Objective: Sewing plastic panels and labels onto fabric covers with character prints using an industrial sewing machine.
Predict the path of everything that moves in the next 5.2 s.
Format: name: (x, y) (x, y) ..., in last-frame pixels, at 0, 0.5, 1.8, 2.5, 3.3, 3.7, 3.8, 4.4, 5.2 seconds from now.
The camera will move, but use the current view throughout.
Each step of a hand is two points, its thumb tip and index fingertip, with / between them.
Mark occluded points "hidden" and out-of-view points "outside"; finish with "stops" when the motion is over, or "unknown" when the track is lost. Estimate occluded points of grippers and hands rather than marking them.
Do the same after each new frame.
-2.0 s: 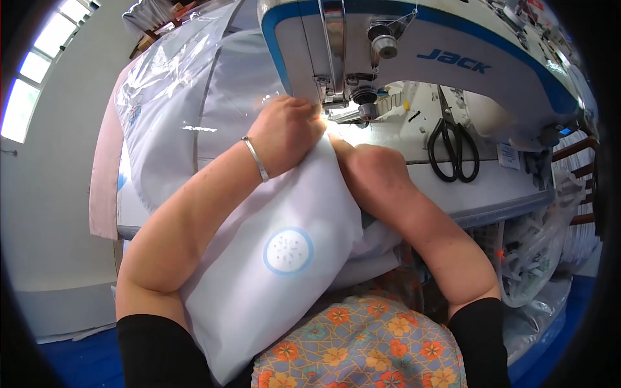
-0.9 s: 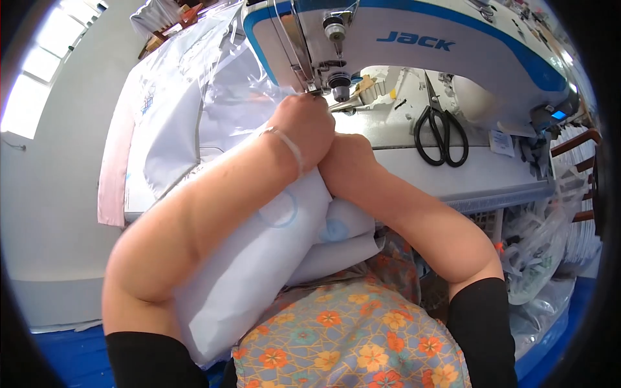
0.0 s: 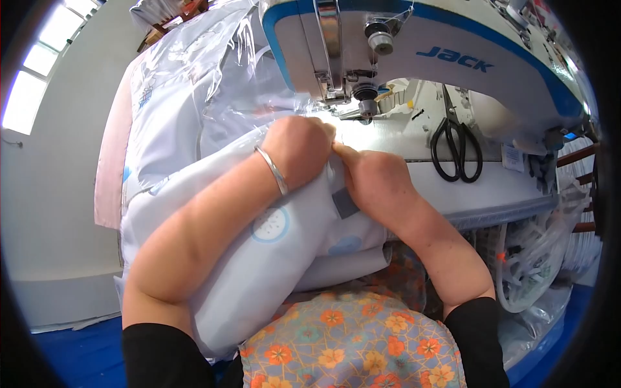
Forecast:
pale printed fabric cover with clear plastic panel: (257, 204) (243, 165) (218, 161) (251, 193) (231, 177) (252, 176) (249, 176) (236, 188) (243, 168)
left hand: (319, 145)/(318, 143) (324, 141)/(325, 138) (310, 202)/(333, 170) (215, 176)/(216, 165) (236, 121)/(231, 81) (261, 134)/(273, 98) (250, 124)/(267, 98) (319, 186)/(326, 166) (329, 170)/(329, 152)
right hand: (350, 166)/(338, 150) (349, 159)/(337, 147) (337, 153)/(335, 144) (355, 272)/(361, 263) (398, 212)/(374, 175) (340, 215)/(319, 187) (338, 215)/(317, 186) (384, 227)/(350, 216) (357, 193)/(339, 181)

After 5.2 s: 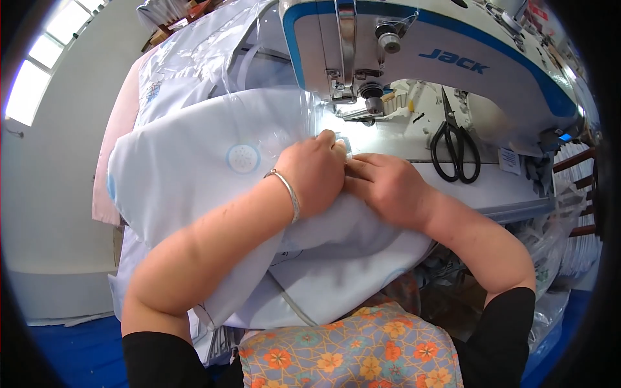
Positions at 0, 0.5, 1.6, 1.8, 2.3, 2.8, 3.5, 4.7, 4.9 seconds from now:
pale printed fabric cover with clear plastic panel: (247, 165) (248, 166) (250, 153) (241, 150) (242, 153) (235, 127) (202, 154) (213, 162) (212, 164)
left hand: (332, 170)/(333, 153) (328, 158)/(334, 145) (329, 150)/(330, 143) (321, 142)/(324, 134) (330, 168)/(339, 156) (206, 66)/(198, 52) (137, 304)/(138, 295) (266, 174)/(266, 170) (266, 179)/(267, 172)
right hand: (359, 192)/(342, 181) (369, 228)/(358, 197) (356, 186)/(343, 168) (352, 178)/(339, 162) (359, 174)/(349, 162) (360, 177)/(350, 167) (331, 161)/(330, 156) (354, 161)/(351, 150) (346, 151)/(345, 133)

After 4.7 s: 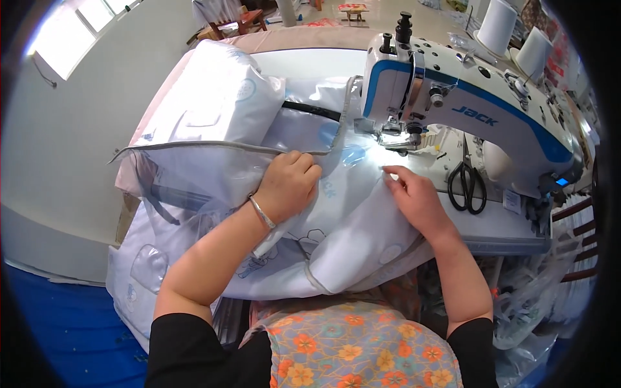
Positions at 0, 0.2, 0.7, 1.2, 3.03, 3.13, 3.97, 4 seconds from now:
pale printed fabric cover with clear plastic panel: (267, 160) (267, 161) (274, 173) (285, 171) (279, 193) (289, 188) (305, 162) (296, 156)
left hand: (310, 181)/(312, 177) (310, 185)/(313, 179) (346, 188)/(349, 173) (365, 171)/(367, 168) (229, 229)/(224, 215) (219, 233)/(212, 219) (302, 202)/(319, 181) (315, 189)/(332, 169)
right hand: (386, 183)/(385, 173) (383, 173)/(384, 158) (380, 179)/(378, 173) (407, 193)/(387, 180) (429, 180)/(420, 162) (424, 201)/(416, 181) (398, 201)/(395, 183) (399, 201)/(395, 183)

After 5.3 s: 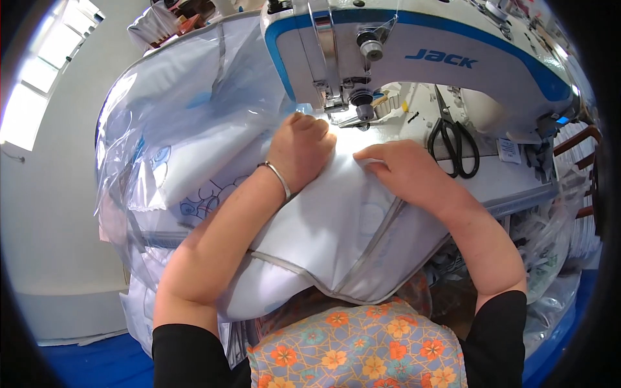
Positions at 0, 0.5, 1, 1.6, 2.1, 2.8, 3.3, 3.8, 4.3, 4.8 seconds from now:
pale printed fabric cover with clear plastic panel: (247, 160) (244, 151) (236, 155) (235, 160) (238, 160) (240, 165) (244, 169) (242, 155) (254, 159) (247, 174)
left hand: (324, 144)/(323, 143) (322, 141)/(326, 137) (304, 137)/(305, 131) (314, 142)/(309, 141) (314, 153)/(313, 151) (320, 147)/(319, 146) (323, 149)/(323, 148) (309, 150)/(309, 148) (328, 159)/(330, 152) (241, 258)/(216, 240)
right hand: (369, 169)/(360, 158) (337, 179)/(335, 152) (327, 172)/(331, 150) (345, 172)/(339, 156) (345, 171)/(340, 157) (345, 172)/(340, 157) (349, 160)/(344, 153) (354, 171)/(347, 158) (349, 171)/(348, 160) (352, 157)/(347, 147)

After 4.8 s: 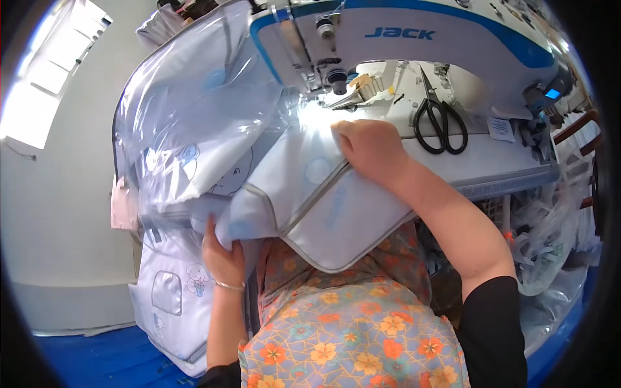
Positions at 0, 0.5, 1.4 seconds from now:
pale printed fabric cover with clear plastic panel: (247, 155) (240, 136) (208, 145)
left hand: (241, 235)/(218, 218) (164, 120)/(167, 104) (178, 102)/(146, 93)
right hand: (343, 138)/(339, 130) (345, 263)/(338, 229) (272, 227)/(254, 194)

